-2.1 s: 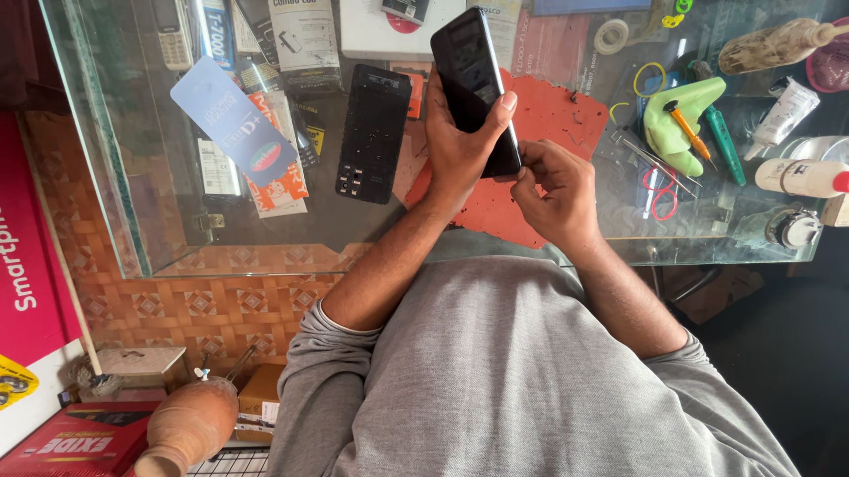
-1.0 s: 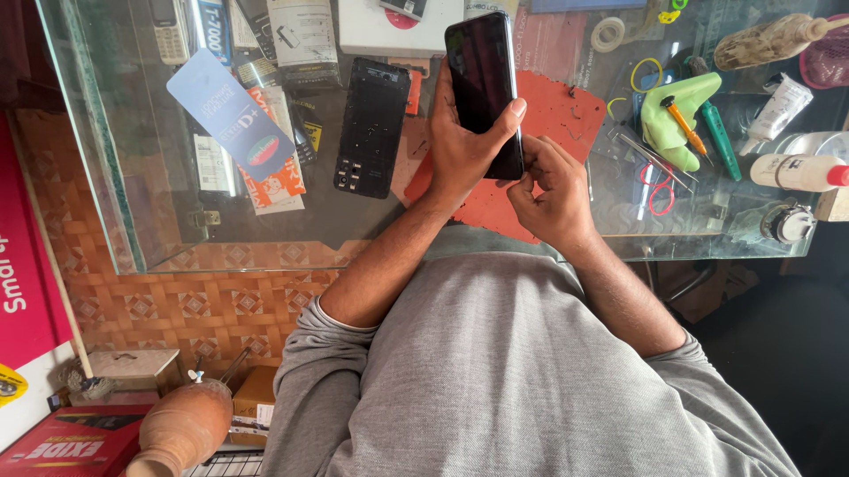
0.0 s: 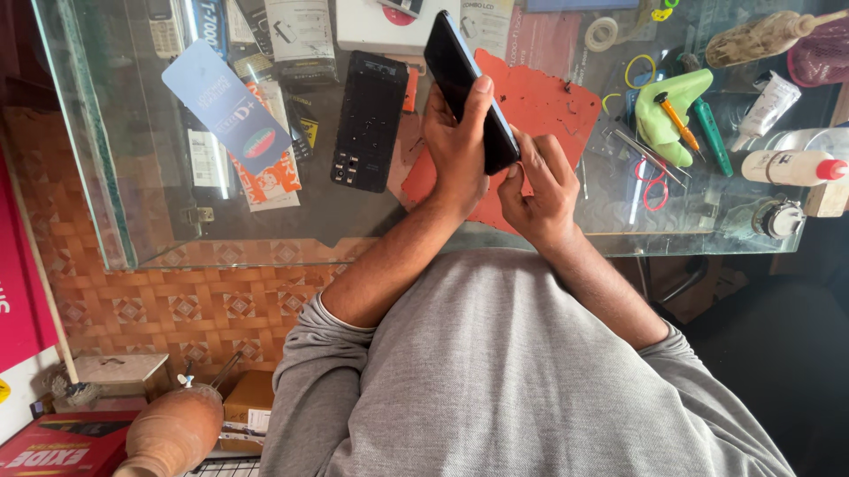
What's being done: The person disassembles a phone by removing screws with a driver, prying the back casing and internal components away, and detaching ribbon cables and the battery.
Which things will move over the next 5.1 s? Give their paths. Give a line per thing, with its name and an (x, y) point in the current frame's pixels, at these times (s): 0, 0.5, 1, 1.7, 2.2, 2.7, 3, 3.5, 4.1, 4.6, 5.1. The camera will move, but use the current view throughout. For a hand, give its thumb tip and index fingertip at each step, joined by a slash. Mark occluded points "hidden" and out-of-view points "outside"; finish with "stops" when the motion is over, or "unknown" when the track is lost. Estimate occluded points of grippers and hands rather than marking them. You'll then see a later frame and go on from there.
smartphone body: (471, 93) (470, 93) (473, 93) (474, 90) (468, 92) (472, 92) (471, 93) (474, 77) (478, 77) (474, 72) (432, 89)
phone outer frame: (471, 93) (470, 93) (473, 93) (474, 90) (468, 92) (472, 92) (471, 93) (474, 77) (478, 77) (474, 72) (432, 89)
left hand: (483, 82)/(476, 87) (486, 89)/(473, 90) (478, 83)/(478, 96) (480, 80)/(476, 96) (485, 84)/(468, 85) (500, 87)/(445, 73) (502, 87)/(445, 76) (513, 78)/(449, 54) (519, 78)/(456, 56) (514, 70)/(447, 47) (453, 83)/(410, 64)
right hand: (520, 165)/(516, 124) (526, 159)/(520, 142) (516, 167)/(520, 142) (522, 157)/(523, 149) (525, 154)/(529, 148) (545, 135)/(548, 135) (540, 134)/(551, 137) (533, 152)/(540, 155) (522, 159)/(525, 166) (525, 160)/(529, 173) (525, 153)/(527, 154)

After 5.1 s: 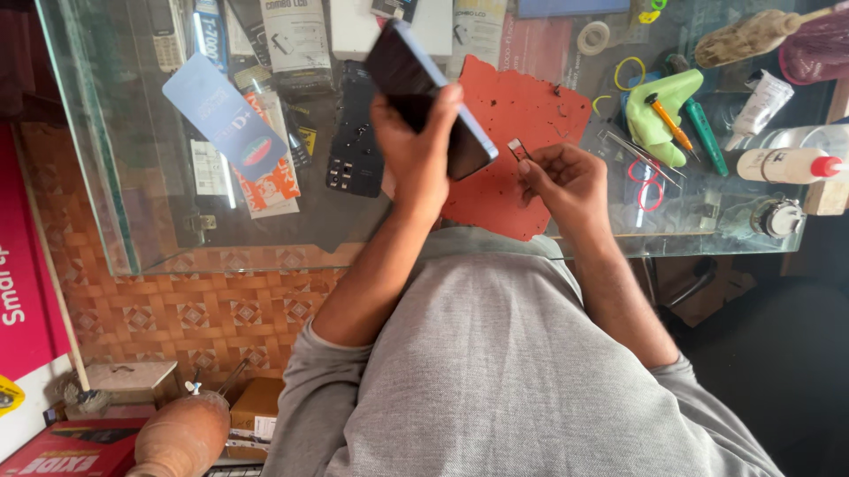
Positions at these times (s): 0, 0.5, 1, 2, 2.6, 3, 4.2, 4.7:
smartphone body: (430, 101) (264, 191) (416, 138) (485, 118) (511, 129) (532, 155) (532, 137) (494, 122)
SIM card tray: (520, 152) (377, 127) stops
phone outer frame: (430, 101) (264, 191) (416, 138) (485, 118) (515, 123) (542, 148) (532, 137) (494, 122)
left hand: (450, 95)/(408, 76) (239, 193)/(254, 149) (400, 126)/(421, 118) (503, 128)/(487, 104) (518, 171)/(477, 78) (520, 179)/(521, 107) (519, 140)/(540, 95) (462, 172)/(476, 93)
right hand: (524, 162)/(526, 163) (388, 120)/(385, 103) (505, 186)/(482, 152) (546, 177)/(536, 146) (577, 154)/(571, 104) (585, 175)/(569, 135) (591, 178)/(593, 173) (552, 184)/(556, 182)

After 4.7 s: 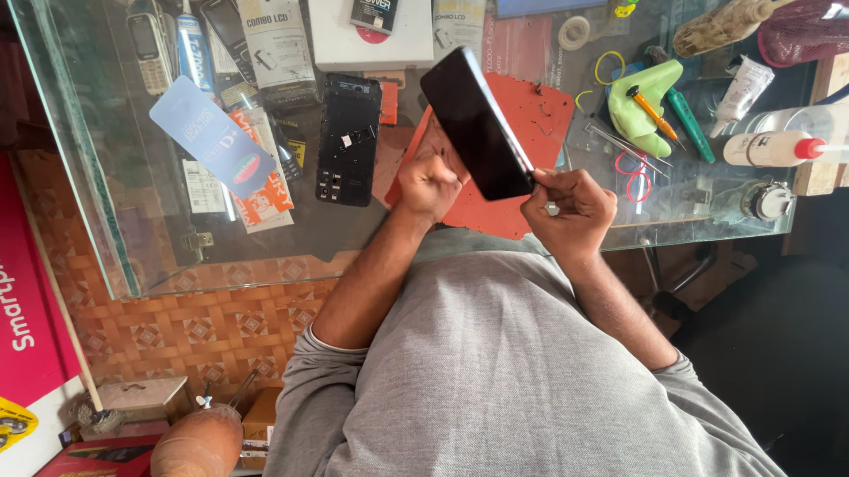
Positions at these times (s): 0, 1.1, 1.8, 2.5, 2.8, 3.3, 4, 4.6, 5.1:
smartphone body: (478, 125) (496, 147) (502, 150) (482, 147) (477, 145) (485, 143) (493, 171) (482, 165) (479, 171)
phone outer frame: (478, 125) (500, 147) (510, 150) (481, 143) (478, 138) (487, 133) (459, 161) (449, 173) (451, 162)
black motherboard cover plate: hidden hidden hidden (490, 111) (480, 102) (479, 100) (497, 118) (523, 85) (523, 85)
small black speaker module: hidden hidden hidden hidden (486, 208) (485, 217) (484, 230) (476, 227) (474, 232)
left hand: (449, 175)/(458, 97) (528, 187)/(475, 89) (531, 193)/(480, 78) (455, 161)/(507, 126) (451, 142)/(486, 120) (501, 150)/(463, 91) (473, 161)/(492, 123) (461, 188)/(461, 107) (466, 169)/(478, 110)
right hand: (539, 182)/(543, 180) (531, 152)/(527, 136) (543, 144)/(538, 118) (517, 150)/(534, 109) (499, 169)/(507, 151) (493, 188)/(512, 167) (526, 126)/(530, 121) (485, 151)/(491, 142) (485, 141)/(487, 135)

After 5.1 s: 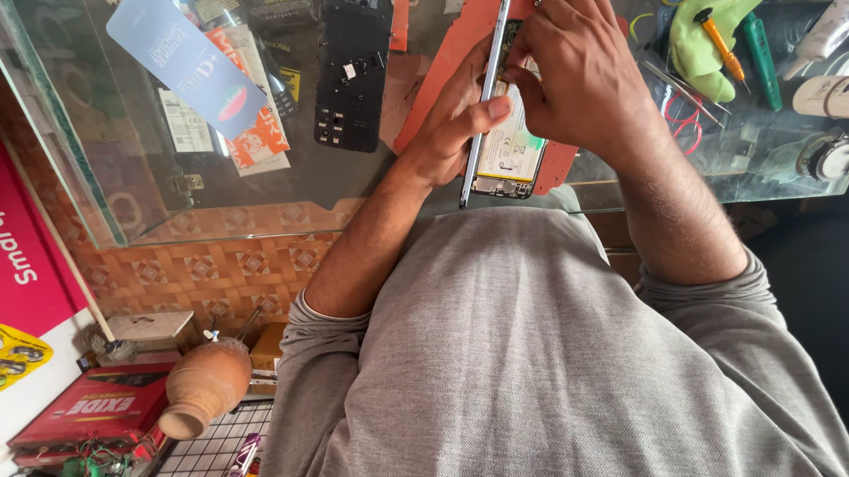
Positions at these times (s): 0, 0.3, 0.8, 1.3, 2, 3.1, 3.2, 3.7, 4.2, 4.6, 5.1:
smartphone body: (515, 113) (513, 93) (520, 47) (541, 42) (602, 52) (507, 46) (516, 52) (521, 51) (506, 56) (504, 56) (513, 64)
SIM card tray: (359, 68) (359, 68) (359, 68) (359, 68) (336, 66) (337, 57) stops
phone outer frame: (484, 101) (459, 88) (460, 64) (450, 65) outside (407, 13) stops
small black speaker module: (503, 187) (509, 173) (537, 113) (557, 102) (605, 118) (517, 144) (518, 148) (526, 145) (510, 150) (513, 146) (511, 155)
black phone back panel: (353, 74) (353, 74) (353, 74) (353, 74) (325, 64) stops
left hand: (502, 110)/(518, 33) (473, 45)/(523, 39) outside outside/(515, 15) outside (500, 60)/(513, 22) (509, 63)/(519, 25) (513, 71)/(512, 15) (501, 59)/(514, 25) (496, 56)/(509, 31) (506, 66)/(517, 41)
right hand: (526, 74)/(529, 66) (537, 71)/(540, 50) (544, 117)/(535, 91) (584, 78)/(572, 76) (646, 93)/(633, 93) (533, 159)/(547, 128) (531, 161)/(551, 127) (539, 156)/(559, 137) (539, 154)/(527, 126) (534, 142)/(531, 123) (523, 168)/(521, 143)

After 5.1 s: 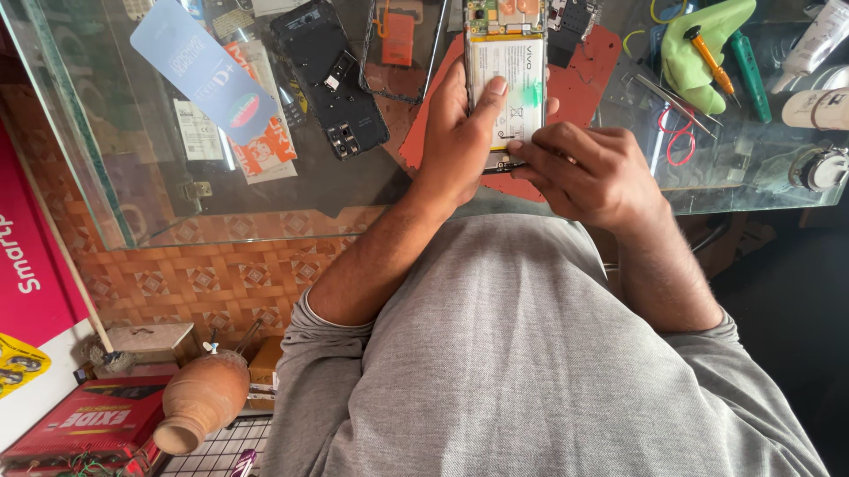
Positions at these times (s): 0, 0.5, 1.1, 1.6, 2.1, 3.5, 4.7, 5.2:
smartphone body: (507, 78) (496, 77) (499, 76) (497, 87) stops
small black speaker module: (507, 163) (504, 153) (514, 154) (563, 197) (588, 204) (554, 239) (560, 240) (520, 198)
left hand: (500, 80)/(511, 57) (491, 78)/(510, 62) (492, 72)/(509, 44) (497, 90)/(486, 62) (499, 100)/(460, 62) (540, 243)/(533, 229) (545, 245)/(539, 233) (580, 414)/(599, 420)
right hand: (518, 175)/(515, 151) (520, 151)/(523, 136) (553, 139)/(560, 135) (579, 184)/(611, 172) (606, 203)/(639, 175) (545, 237)/(584, 210) (549, 244)/(592, 214) (664, 404)/(674, 395)

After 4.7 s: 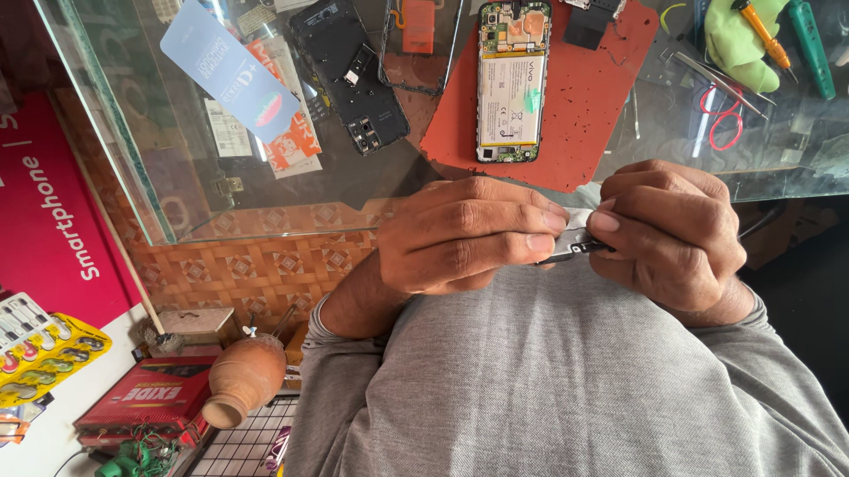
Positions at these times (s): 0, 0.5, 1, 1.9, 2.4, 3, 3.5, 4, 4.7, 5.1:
small black speaker module: (568, 245) (529, 198) (500, 163) (526, 209) (536, 231) (541, 233) (530, 212) (527, 208) (525, 194) (523, 188)
green toothbrush: (808, 40) (808, 40) (808, 40) (705, 179) (671, 180) (672, 182) (665, 154) (668, 149) (677, 136) (666, 139)
left hand: (552, 251)/(542, 241) (577, 436)/(598, 443) (493, 143)/(505, 132) (542, 170)/(565, 175) (555, 200)/(575, 200) (559, 207)/(580, 209) (554, 173)/(570, 177) (552, 170)/(569, 176) (551, 153)/(568, 159) (548, 151)/(560, 158)
right hand: (560, 246)/(603, 217) (687, 412)/(700, 403) (777, 61)/(792, 59) (656, 204)/(681, 165) (575, 257)/(631, 193) (574, 256)/(630, 196) (572, 227)/(626, 171) (567, 216)/(624, 169) (571, 201)/(632, 152) (566, 197)/(628, 149)

